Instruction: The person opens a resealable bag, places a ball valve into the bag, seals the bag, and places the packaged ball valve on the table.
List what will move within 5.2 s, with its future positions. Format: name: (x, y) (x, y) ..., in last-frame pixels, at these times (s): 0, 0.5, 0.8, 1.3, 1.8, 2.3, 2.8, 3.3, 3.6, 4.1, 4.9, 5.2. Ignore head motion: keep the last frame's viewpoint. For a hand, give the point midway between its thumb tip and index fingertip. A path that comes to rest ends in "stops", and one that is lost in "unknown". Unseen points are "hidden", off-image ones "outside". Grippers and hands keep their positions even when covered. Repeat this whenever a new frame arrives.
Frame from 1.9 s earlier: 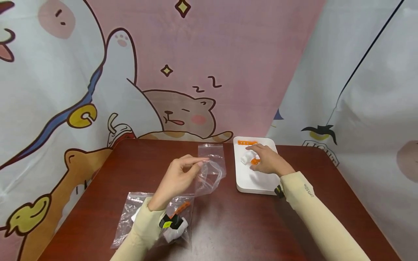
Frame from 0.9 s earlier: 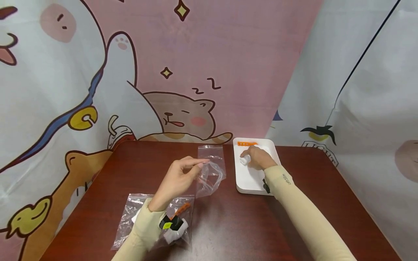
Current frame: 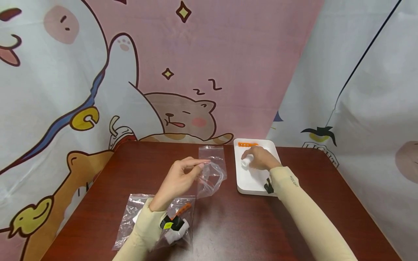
white ball valve with orange handle: (248, 161) (249, 157) (251, 156) (251, 154) (250, 154) (245, 157) (229, 169) (220, 176) (218, 178) stops
right hand: (253, 163) (251, 159) (252, 157) (254, 154) (254, 153) (250, 155) (235, 167) (227, 175) (224, 177) (221, 176) stops

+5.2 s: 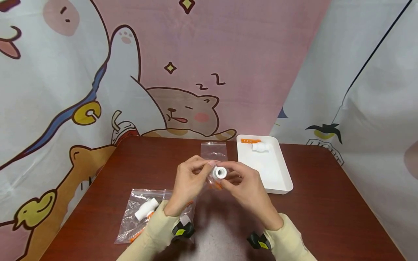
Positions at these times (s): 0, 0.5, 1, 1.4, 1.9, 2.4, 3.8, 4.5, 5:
clear resealable plastic bag: (214, 180) (213, 184) (217, 189) (217, 190) (227, 204) (224, 200) (231, 198) (231, 188) (228, 187)
white ball valve with orange handle: (219, 175) (214, 180) (216, 186) (215, 186) (224, 202) (221, 199) (226, 201) (226, 191) (221, 191)
left hand: (221, 163) (217, 161) (215, 165) (214, 167) (212, 179) (208, 181) (217, 190) (222, 170) (223, 172)
right hand: (223, 174) (222, 183) (234, 183) (233, 182) (237, 191) (240, 192) (254, 184) (256, 178) (257, 176)

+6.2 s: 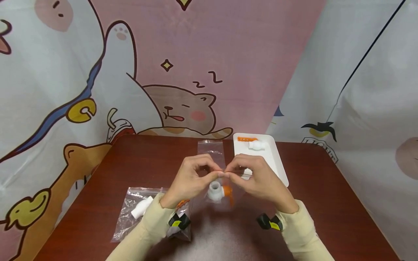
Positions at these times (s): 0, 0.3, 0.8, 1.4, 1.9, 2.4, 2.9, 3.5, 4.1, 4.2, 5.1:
left hand: (228, 175) (228, 175) (227, 175) (227, 177) (225, 177) (223, 174) (221, 173) (219, 173) (217, 174) (217, 173) (220, 169)
right hand: (230, 176) (232, 176) (232, 176) (230, 178) (230, 178) (235, 176) (239, 176) (243, 176) (246, 176) (246, 176) (243, 170)

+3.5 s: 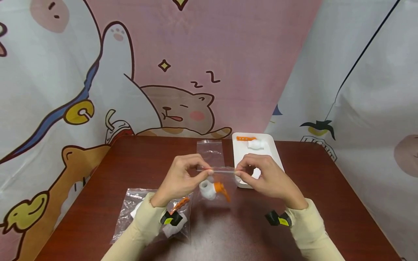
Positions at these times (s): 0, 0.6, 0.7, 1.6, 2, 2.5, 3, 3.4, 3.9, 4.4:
clear resealable plastic bag: (217, 188) (218, 187) (219, 187) (217, 185) (217, 188) (218, 189) (217, 188) (217, 186) (219, 186) (228, 184)
white ball valve with orange handle: (212, 190) (213, 190) (213, 189) (212, 186) (215, 191) (216, 191) (213, 189) (211, 188) (213, 188) (225, 190)
left hand: (218, 173) (216, 174) (215, 173) (218, 169) (224, 172) (224, 173) (219, 171) (215, 170) (210, 169) (211, 167)
right hand: (241, 176) (245, 176) (245, 176) (241, 170) (225, 174) (226, 176) (236, 176) (243, 176) (246, 175) (242, 166)

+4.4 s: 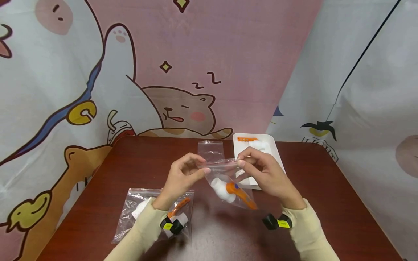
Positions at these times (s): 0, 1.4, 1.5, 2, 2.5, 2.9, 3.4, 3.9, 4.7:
clear resealable plastic bag: (229, 184) (212, 188) (211, 190) (211, 207) (212, 215) stops
white ball valve with orange handle: (226, 190) (206, 194) (205, 196) (206, 212) (207, 220) stops
left hand: (212, 167) (207, 177) (206, 179) (207, 195) (210, 203) (205, 193) (208, 176) (219, 157) (222, 162)
right hand: (243, 166) (252, 170) (254, 174) (264, 187) stops

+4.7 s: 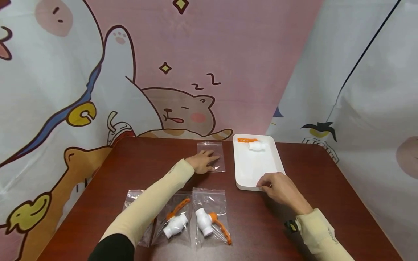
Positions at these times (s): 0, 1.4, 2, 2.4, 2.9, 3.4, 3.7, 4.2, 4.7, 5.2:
empty clear resealable plastic bag: (211, 157) (206, 165) (207, 166) (205, 165) (203, 160) (204, 155) (205, 155) (212, 163) (215, 173) (216, 177)
left hand: (222, 163) (203, 150) (202, 152) (202, 152) (205, 143) (203, 137) (205, 137) (212, 146) (221, 160) (222, 165)
right hand: (265, 188) (265, 188) (265, 188) (265, 189) (265, 189) (265, 189) (264, 189) (253, 173) (237, 165) (231, 173)

